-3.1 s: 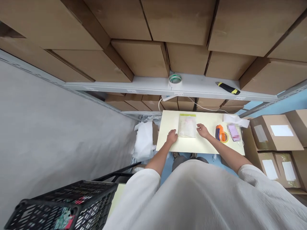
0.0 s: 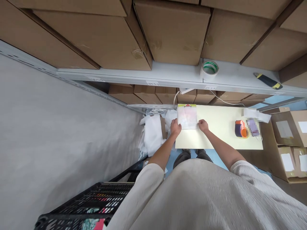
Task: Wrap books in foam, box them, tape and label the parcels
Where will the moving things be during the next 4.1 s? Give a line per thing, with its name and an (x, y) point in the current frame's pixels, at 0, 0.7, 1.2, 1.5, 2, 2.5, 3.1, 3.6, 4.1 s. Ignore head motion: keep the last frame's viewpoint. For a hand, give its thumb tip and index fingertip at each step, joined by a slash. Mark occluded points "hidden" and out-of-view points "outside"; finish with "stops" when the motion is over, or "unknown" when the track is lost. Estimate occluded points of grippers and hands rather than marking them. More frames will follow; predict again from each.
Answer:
left hand: (179, 124)/(178, 119) (180, 130)/(180, 124) (185, 147)/(184, 140) (184, 164)/(181, 155) (168, 215)/(161, 209) outside outside outside outside
right hand: (199, 124)/(198, 122) (203, 128)/(201, 127) (204, 136)/(201, 135) (198, 146)/(195, 146) (172, 190)/(170, 190) outside outside outside outside

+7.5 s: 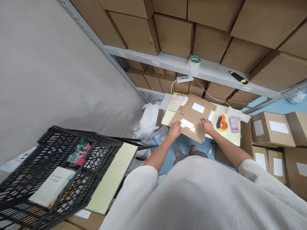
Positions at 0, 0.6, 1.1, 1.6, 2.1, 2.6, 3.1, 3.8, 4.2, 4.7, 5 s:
small cardboard box with white labels: (194, 117) (193, 115) (191, 114) (191, 114) (188, 115) (187, 114) (185, 114) (201, 100) (201, 107) (200, 107) (204, 107)
left hand: (179, 127)/(182, 123) (181, 126)/(182, 124) (186, 128)/(183, 126) (187, 129)/(182, 126) (174, 124)/(170, 121) (169, 112)/(167, 109) (166, 105)/(163, 100) unknown
right hand: (201, 123)/(200, 120) (204, 111)/(204, 108) (201, 106)/(201, 102) (201, 106)/(202, 101) (202, 107)/(204, 102) (204, 113)/(209, 109) (207, 115)/(211, 116) (235, 103)/(232, 102) (232, 103)/(222, 105) (230, 102)/(217, 106) (235, 103)/(219, 104)

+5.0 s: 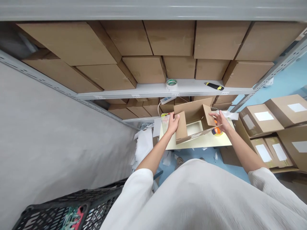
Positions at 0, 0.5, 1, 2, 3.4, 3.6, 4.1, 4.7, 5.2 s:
orange and blue tape dispenser: (217, 130) (217, 130) (217, 130) (217, 130) (217, 130) (217, 130) (215, 126) (215, 125) (212, 110)
left hand: (179, 114)/(177, 113) (177, 117)/(175, 116) (175, 121)/(177, 118) (182, 123)/(181, 116) (197, 127)/(200, 122) (199, 128)/(202, 123) stops
right hand: (220, 110)/(207, 114) (218, 115)/(207, 119) (218, 126)/(212, 114) (206, 120)/(209, 112) (207, 121)/(211, 114) unknown

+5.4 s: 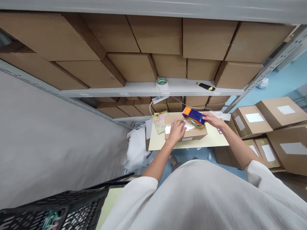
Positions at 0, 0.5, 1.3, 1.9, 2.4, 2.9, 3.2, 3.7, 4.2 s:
orange and blue tape dispenser: (194, 117) (193, 117) (193, 120) (182, 122) (173, 123) (172, 122) (171, 123) (171, 124) (177, 124)
left hand: (185, 127)/(187, 124) (182, 127)/(184, 126) (184, 120)/(180, 115) (174, 121)/(165, 117) (155, 126)/(148, 124) (161, 129)/(158, 128) (167, 129)/(164, 129) (164, 129)/(163, 123) (175, 134)/(171, 118)
right hand: (202, 118)/(199, 116) (198, 125)/(203, 118) (200, 126)/(199, 117) (197, 126)/(192, 120) (191, 126)/(189, 120) (192, 125)/(189, 119) (191, 126)/(188, 120) (190, 127)/(187, 120) (193, 127)/(190, 122)

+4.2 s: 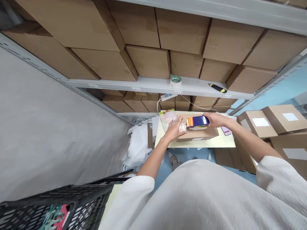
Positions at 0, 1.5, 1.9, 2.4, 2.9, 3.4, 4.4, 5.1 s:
small cardboard box with white labels: (194, 128) (196, 126) (196, 126) (196, 127) (197, 127) (196, 127) (194, 127) (201, 128)
orange and blue tape dispenser: (198, 122) (223, 124) (223, 122) (223, 122) (220, 128) (223, 133) (224, 140) (224, 140)
left hand: (186, 133)/(183, 116) (186, 131)/(183, 118) (185, 132)/(184, 118) (186, 132)/(184, 118) (185, 132)/(183, 119) (185, 132)/(183, 119) (182, 125)/(175, 116) (187, 131)/(179, 120)
right hand: (206, 126)/(204, 121) (227, 127)/(224, 123) (225, 126)/(223, 121) (225, 121)/(222, 118) (219, 133)/(221, 127) (224, 137)/(225, 137) (216, 122)/(214, 121) (219, 125)/(220, 120)

